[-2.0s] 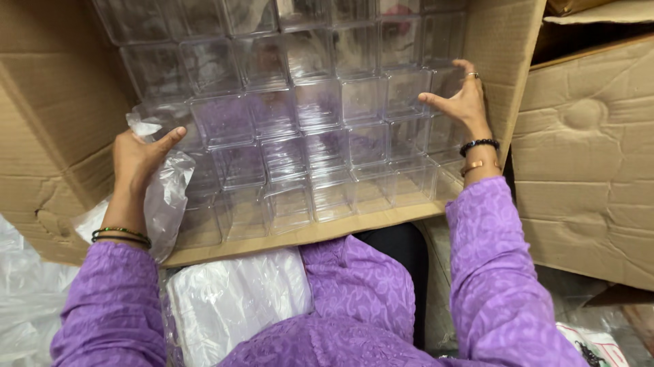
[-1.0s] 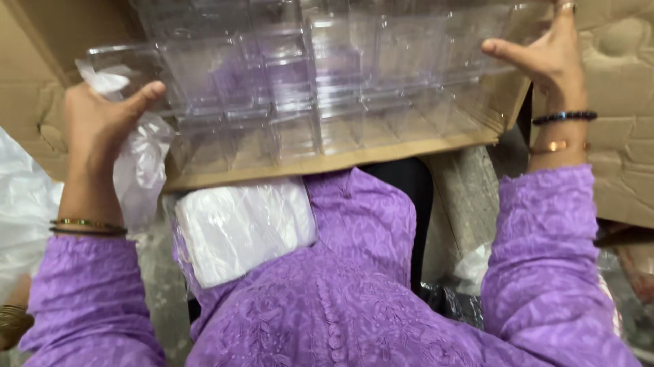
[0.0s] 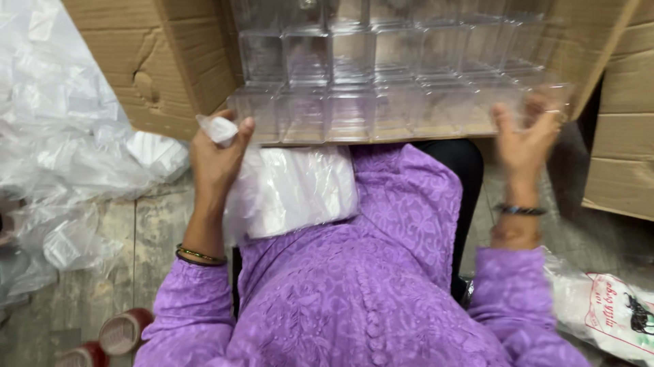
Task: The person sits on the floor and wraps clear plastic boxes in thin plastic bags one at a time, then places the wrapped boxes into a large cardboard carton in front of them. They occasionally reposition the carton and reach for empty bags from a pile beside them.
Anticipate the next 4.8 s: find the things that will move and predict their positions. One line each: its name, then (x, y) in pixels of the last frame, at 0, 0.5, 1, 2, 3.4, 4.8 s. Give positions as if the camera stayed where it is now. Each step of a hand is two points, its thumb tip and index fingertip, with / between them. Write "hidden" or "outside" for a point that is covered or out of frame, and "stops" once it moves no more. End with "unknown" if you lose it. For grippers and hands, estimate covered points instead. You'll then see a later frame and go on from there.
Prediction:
bunch of thin plastic bags: (241, 189) (289, 200) (307, 194) (263, 160) (201, 256) (301, 215)
clear plastic box: hidden hidden hidden hidden (169, 194) (142, 219)
left hand: (252, 123)/(240, 120) (298, 159)/(294, 151) (311, 150)/(307, 159) (232, 106)/(240, 98) (187, 205)/(165, 213) (305, 159)/(307, 174)
right hand: (494, 103)/(537, 85) (320, 160)/(318, 152) (330, 157)/(327, 152) (294, 104)/(298, 101) (283, 182)/(286, 175) (324, 164)/(322, 168)

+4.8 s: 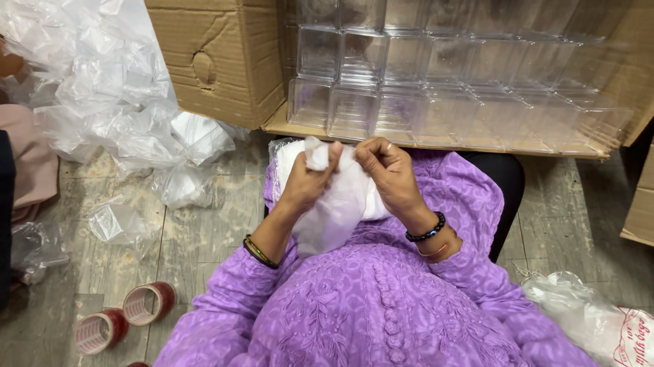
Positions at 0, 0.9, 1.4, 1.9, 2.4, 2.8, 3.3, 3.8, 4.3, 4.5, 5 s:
bunch of thin plastic bags: (332, 202) (328, 173) (314, 200) (185, 242) (189, 208) (234, 198) (328, 201) (341, 206) (333, 210) (334, 208) (335, 214)
clear plastic box: hidden hidden (332, 165) (184, 197) (156, 190) (150, 207) stops
left hand: (342, 149)/(340, 165) (327, 110)/(331, 105) (322, 149)/(327, 149) (140, 174)/(149, 167) (169, 165)/(157, 170) (202, 151)/(213, 146) (335, 152)/(332, 132) (346, 150)/(342, 163) (344, 152)/(342, 170) (349, 157)/(344, 174) (352, 162)/(350, 180)
right hand: (363, 155)/(360, 159) (382, 106)/(382, 110) (369, 137)/(368, 144) outside/(482, 340) outside outside/(496, 354) (369, 167)/(367, 163) (373, 163)/(370, 159) (370, 164)/(366, 167) (378, 163)/(375, 163) (380, 157)/(376, 166)

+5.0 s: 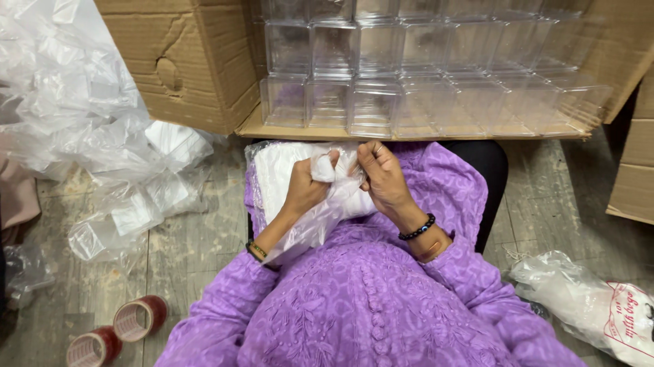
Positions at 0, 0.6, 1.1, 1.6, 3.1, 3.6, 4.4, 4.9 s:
bunch of thin plastic bags: (322, 209) (314, 175) (334, 171) (316, 190) (287, 236) (278, 236) (293, 235) (293, 232)
clear plastic box: hidden hidden (351, 109) (307, 124) (281, 194) (283, 173) (297, 175) (301, 152)
left hand: (336, 156)/(335, 174) (323, 130)/(328, 123) (350, 110)/(353, 87) (309, 125)/(308, 109) (263, 188)/(269, 191) (249, 184)/(255, 186) (275, 198)/(269, 197) (303, 194)/(293, 183)
right hand: (363, 149)/(360, 158) (393, 127)/(393, 114) (406, 93)/(405, 100) (368, 104)/(365, 103) (303, 178)/(301, 186) (313, 177)/(309, 171) (324, 186)/(320, 161) (311, 131)/(297, 129)

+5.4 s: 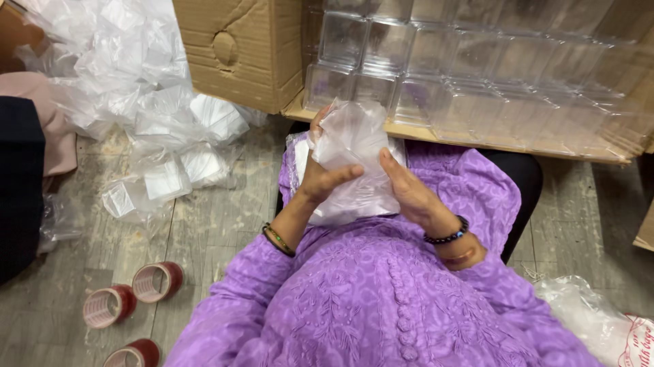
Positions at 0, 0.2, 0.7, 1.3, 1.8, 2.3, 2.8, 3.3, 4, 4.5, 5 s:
bunch of thin plastic bags: (342, 204) (349, 208) (348, 217) (333, 208) (338, 212) (335, 214) (358, 226) (285, 231) (288, 177) (375, 153) (375, 183)
clear plastic box: (353, 148) (355, 155) (351, 163) (359, 168) (355, 165) (354, 162) (347, 175) (296, 163) hidden hidden hidden
left hand: (361, 173)/(332, 106) (363, 177)/(348, 116) (356, 193)/(350, 128) (359, 212)/(328, 117) (360, 200)/(349, 126) (360, 198)/(351, 133) (346, 154)/(366, 153) (302, 167)/(296, 166) (256, 120)/(278, 107) (372, 107)/(377, 103) (392, 135)/(387, 129)
right hand: (384, 155)/(359, 148) (380, 179)/(389, 116) (366, 201)/(385, 156) (365, 188)/(380, 131) (367, 201)/(390, 152) (363, 200)/(376, 144) (370, 205)/(372, 158) (336, 196)/(337, 142) (332, 181)/(328, 136) (380, 153)/(389, 132) (404, 132)/(405, 129)

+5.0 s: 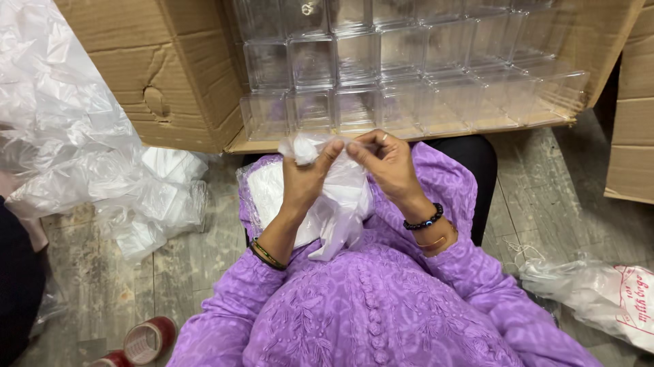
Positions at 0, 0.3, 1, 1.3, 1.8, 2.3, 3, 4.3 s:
bunch of thin plastic bags: (335, 199) (340, 197) (341, 200) (343, 205) (407, 147) (372, 161) (384, 208) (212, 267)
clear plastic box: hidden hidden hidden hidden hidden (378, 114) (371, 165) (214, 215)
left hand: (340, 149)/(335, 143) (344, 151)/(338, 141) (345, 151)/(347, 154) (351, 154)/(358, 165) (413, 102)/(416, 96) (362, 114)/(366, 104) (403, 164)/(405, 150) (209, 214)/(192, 224)
right hand: (349, 144)/(350, 141) (365, 151)/(362, 149) (367, 153)/(363, 155) (382, 150)/(379, 157) (475, 97)/(480, 85) (419, 109)/(423, 91) (439, 148)/(440, 149) (404, 125)/(419, 88)

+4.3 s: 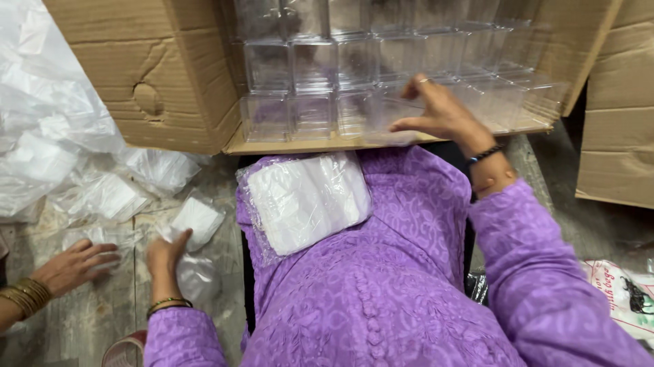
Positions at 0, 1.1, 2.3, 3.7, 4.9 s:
bunch of thin plastic bags: (194, 277) (310, 205) (308, 212) (324, 198) (181, 270)
clear plastic box: hidden hidden hidden (338, 155) (179, 213)
left hand: (191, 221)/(172, 231) (309, 156)/(307, 149) (316, 162)/(319, 171) (301, 136)/(308, 135) (166, 205)/(159, 220)
right hand: (395, 129)/(410, 95) (331, 148)/(326, 147) (336, 157)/(331, 165) (355, 139)/(352, 127) (360, 118)/(365, 93)

